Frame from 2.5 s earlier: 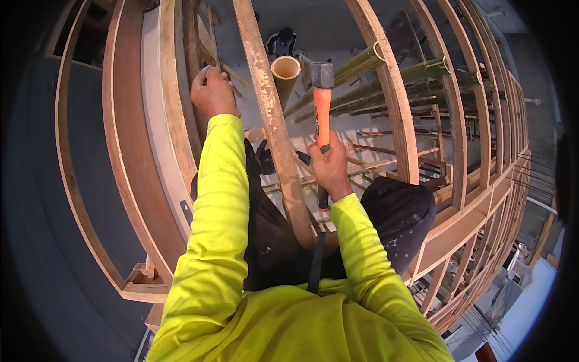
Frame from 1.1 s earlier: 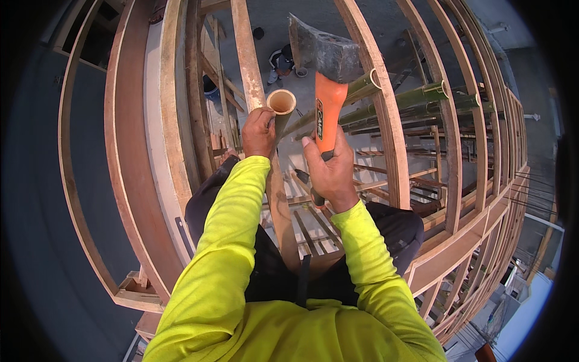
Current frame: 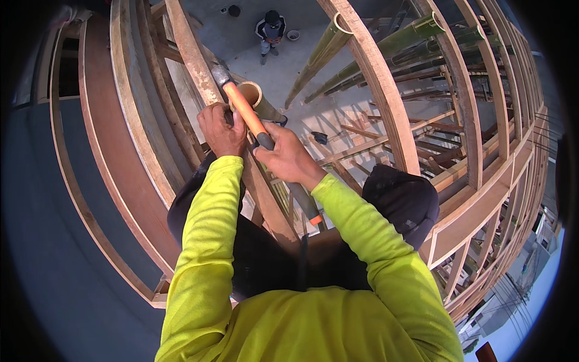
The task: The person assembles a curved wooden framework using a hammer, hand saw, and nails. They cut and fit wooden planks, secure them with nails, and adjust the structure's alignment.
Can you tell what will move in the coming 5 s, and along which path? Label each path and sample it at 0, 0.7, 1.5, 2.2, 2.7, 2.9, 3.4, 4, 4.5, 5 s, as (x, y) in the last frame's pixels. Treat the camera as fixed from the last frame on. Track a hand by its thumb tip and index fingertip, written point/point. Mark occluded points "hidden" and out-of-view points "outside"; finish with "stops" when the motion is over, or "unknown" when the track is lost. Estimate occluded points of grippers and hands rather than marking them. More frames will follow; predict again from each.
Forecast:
orange-handled hatchet: (254, 122) (340, 128) (297, 97) (286, 115) (299, 118) (303, 119) (319, 102) (282, 131) (324, 114) (263, 85)
green bamboo pole: (262, 107) (256, 109) (276, 106) (298, 113) (274, 121) (280, 118) (268, 99) (254, 108) stops
left hand: (236, 112)/(229, 108) (238, 96)/(235, 87) (261, 106)/(273, 93) (266, 120)/(279, 114) (267, 109)/(255, 96) (275, 107)/(245, 117) (261, 95)/(242, 78) (249, 118)/(245, 74) (255, 123)/(226, 87) (262, 127)/(231, 97)
right hand: (255, 147)/(252, 128) (326, 153)/(329, 132) (267, 108)/(289, 104) (265, 127)/(281, 120) (274, 126)/(289, 124) (285, 127)/(289, 127) (308, 119)/(317, 103) (283, 147)/(289, 134) (307, 125)/(314, 118) (254, 107)/(265, 90)

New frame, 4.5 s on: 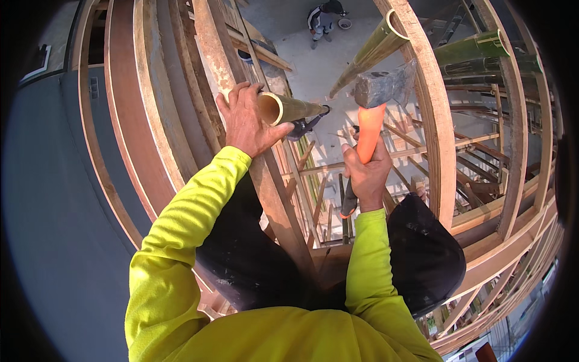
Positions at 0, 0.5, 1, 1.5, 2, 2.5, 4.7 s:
orange-handled hatchet: (367, 136) (301, 86) (306, 57) (351, 88) (493, 311) (403, 331) (278, 176)
green bamboo pole: (289, 110) (293, 108) (292, 118) (296, 114) (303, 121) (302, 125) (323, 148)
split bamboo offcut: hidden hidden (303, 90) (342, 116) (463, 303) hidden hidden
left hand: (288, 128)/(258, 84) (294, 135)/(263, 95) (283, 126)/(261, 99) (285, 129)/(265, 94) (259, 101)/(252, 74) (255, 110)/(257, 100) (234, 89)/(233, 9)
right hand: (344, 146)/(354, 138) (287, 111)/(304, 93) (307, 72)/(309, 62) (348, 111)/(355, 98) (470, 314)/(486, 301) (391, 329)/(393, 331) (275, 198)/(285, 187)

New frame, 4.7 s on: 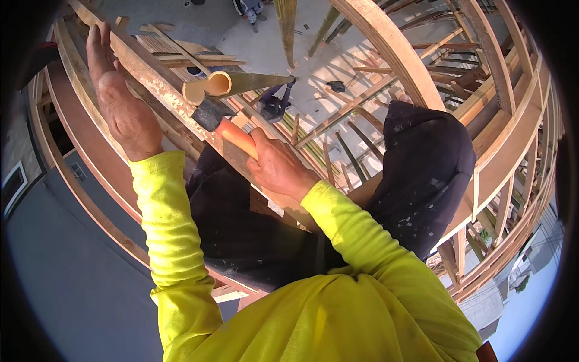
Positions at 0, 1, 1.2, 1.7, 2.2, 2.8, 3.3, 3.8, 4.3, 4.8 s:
orange-handled hatchet: (244, 143) (287, 95) (295, 103) (487, 239) hidden hidden hidden hidden hidden hidden
green bamboo pole: (242, 82) (234, 82) (239, 80) (251, 77) (241, 80) (212, 71) (184, 42) (143, 5) (182, 48) (169, 38)
left hand: (131, 75)/(119, 32) (188, 97)/(174, 76) (193, 93)/(182, 77) (212, 82)/(181, 67) (198, 88)/(173, 69) (189, 67)/(162, 54) (129, 78)/(115, 80) (165, 77)/(152, 77) (173, 96)/(167, 100) (189, 96)/(178, 101)
right hand: (252, 165)/(256, 150) (276, 113)/(272, 90) (287, 129)/(283, 109) (480, 237)/(481, 229) (413, 228)/(418, 227) (338, 46)/outside (175, 46)/(170, 24) (146, 21)/(151, 4) (144, 17)/(149, 5) (160, 19)/(165, 7)

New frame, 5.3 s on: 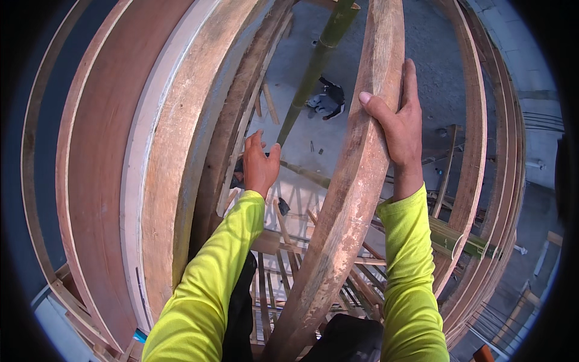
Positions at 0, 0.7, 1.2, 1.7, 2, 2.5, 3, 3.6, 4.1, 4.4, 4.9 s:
green bamboo pole: (318, 63) (297, 98) (317, 169) (323, 199) (311, 196) (316, 201) (315, 199) (317, 197) (316, 197) (311, 190) (309, 192)
left hand: (275, 146)/(260, 129) (311, 7)/(277, 12) (319, 145)/(325, 107) (326, 179)/(315, 119) (295, 174)/(309, 152) (302, 178)/(322, 174) (304, 182)/(323, 175) (305, 179)/(325, 172) (300, 174)/(321, 174) (298, 175)/(317, 172) (300, 178)/(324, 169)
right hand: (366, 95)/(407, 66) (385, 81)/(399, 64) (385, 79)/(401, 64) (355, 164)/(364, 109) (322, 227)/(323, 171) (334, 235)/(333, 192) (349, 206)/(340, 188) (361, 198)/(344, 186) (365, 195)/(349, 187) (381, 188)/(367, 172) (375, 178)/(367, 162)

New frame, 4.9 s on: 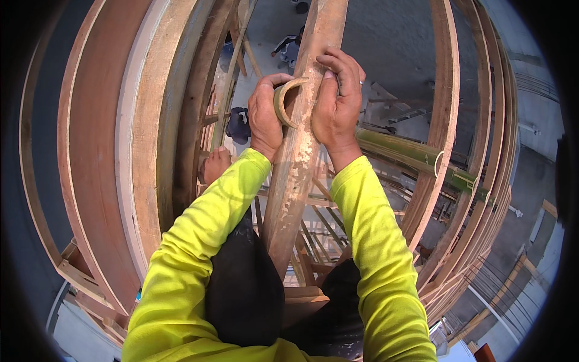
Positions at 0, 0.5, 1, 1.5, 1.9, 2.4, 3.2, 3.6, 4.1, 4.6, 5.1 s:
green bamboo pole: (280, 104) (295, 99) (291, 101) (278, 89) (303, 172) (301, 171) (301, 171) (301, 171) (266, 130) (269, 121) (278, 97)
hand saw with wooden handle: hidden hidden hidden hidden (374, 324) (374, 324) (361, 311) (365, 311) (375, 345) outside (440, 238)
left hand: (267, 84)/(289, 80) (271, 79)/(294, 79) (274, 65)/(274, 52) (264, 88)/(264, 76) (258, 63)/(249, 52) (219, 73)/(205, 42) (121, 252)/(96, 213) (178, 266)/(149, 214) (245, 139)/(239, 126) (281, 88)/(291, 95) (291, 76)/(281, 72)
right hand: (331, 77)/(321, 63) (336, 75)/(322, 65) (339, 81)/(332, 67) (406, 324)/(409, 314) (341, 349)/(340, 345) (303, 321)/(305, 318) (341, 304)/(343, 298) (345, 308)/(355, 304) (349, 355)/(350, 355) outside outside

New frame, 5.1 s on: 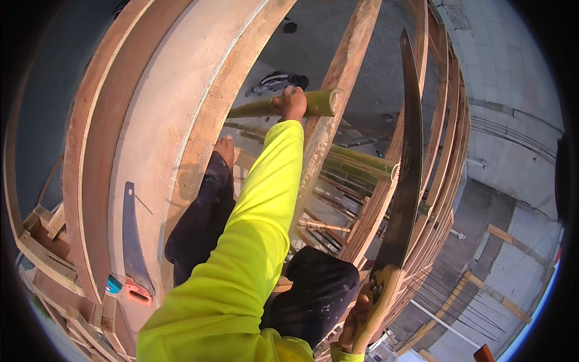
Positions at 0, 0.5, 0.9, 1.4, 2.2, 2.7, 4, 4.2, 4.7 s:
green bamboo pole: (280, 106) (284, 106) (286, 110) (289, 112) (290, 111) (291, 112) (294, 115) (295, 115) (291, 114)
hand saw with wooden handle: (404, 204) (308, 180) (293, 166) (287, 165) (285, 163) (286, 144) (289, 134) (289, 134) (286, 121)
left hand: (300, 92)/(289, 87) (307, 99)/(315, 95) (307, 102)/(310, 102) (302, 100)/(307, 106) (304, 101)/(308, 106) (310, 103)/(312, 106) (310, 109)/(311, 111) (311, 109)/(312, 111) (308, 104)/(309, 106)
right hand: (353, 311)/(357, 314) (279, 292)/(290, 281) (259, 273)/(271, 259) (252, 268)/(271, 230) (253, 273)/(269, 227) (261, 255)/(275, 205) (267, 229)/(281, 176) (267, 229)/(284, 177) (267, 216)/(283, 166)

